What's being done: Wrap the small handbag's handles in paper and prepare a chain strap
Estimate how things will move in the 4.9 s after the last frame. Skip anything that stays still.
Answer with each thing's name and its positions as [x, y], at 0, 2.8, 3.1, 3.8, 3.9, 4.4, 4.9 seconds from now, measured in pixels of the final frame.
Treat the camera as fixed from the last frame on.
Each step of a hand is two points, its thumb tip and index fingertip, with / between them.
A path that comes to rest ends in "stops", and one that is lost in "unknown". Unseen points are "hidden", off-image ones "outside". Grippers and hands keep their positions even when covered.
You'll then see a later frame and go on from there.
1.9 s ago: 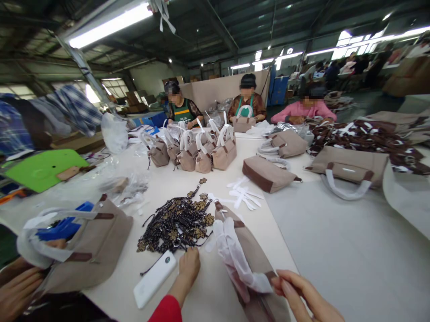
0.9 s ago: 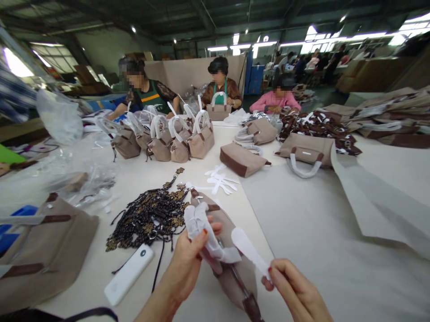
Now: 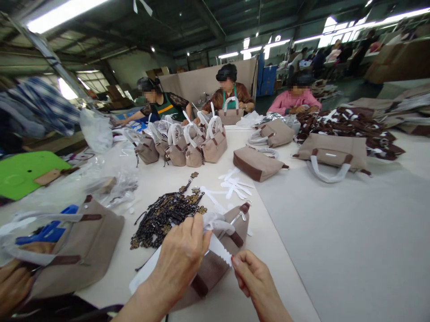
small taupe handbag with paper-wrapped handles: [214, 259] [218, 246] [214, 248] [206, 262] [206, 263] [209, 261] [204, 262]
white serrated paper strip: [218, 248] hidden [212, 241] [209, 239] [209, 239] [207, 242] [201, 238]
left hand: [207, 230]/[203, 220] [205, 230]/[206, 228] [203, 233]/[209, 231] [198, 244]/[206, 234] [198, 248]/[206, 237] [199, 247]/[206, 238] [200, 239]/[209, 243]

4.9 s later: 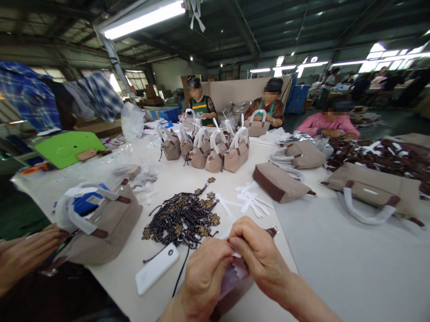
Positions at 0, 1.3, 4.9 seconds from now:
small taupe handbag with paper-wrapped handles: [234, 281] [238, 286] [218, 266]
white serrated paper strip: [232, 253] [232, 250] [217, 232]
left hand: [230, 254]/[239, 261] [234, 278]/[244, 269] [296, 289]/[300, 281]
right hand: [235, 237]/[233, 251] [237, 231]/[234, 245] [355, 245]/[345, 248]

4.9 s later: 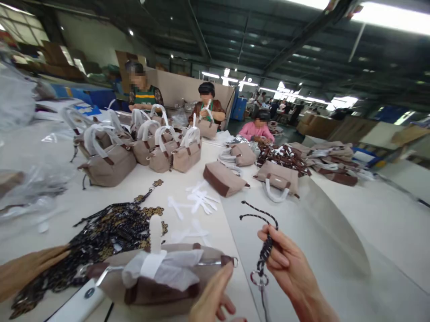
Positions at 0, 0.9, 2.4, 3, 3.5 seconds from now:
black braided chain strap with metal ring: [266, 250] [245, 312] outside outside outside
left hand: [233, 283]/[237, 272] outside outside outside outside
right hand: [271, 228]/[266, 231] outside/[285, 315] outside outside outside

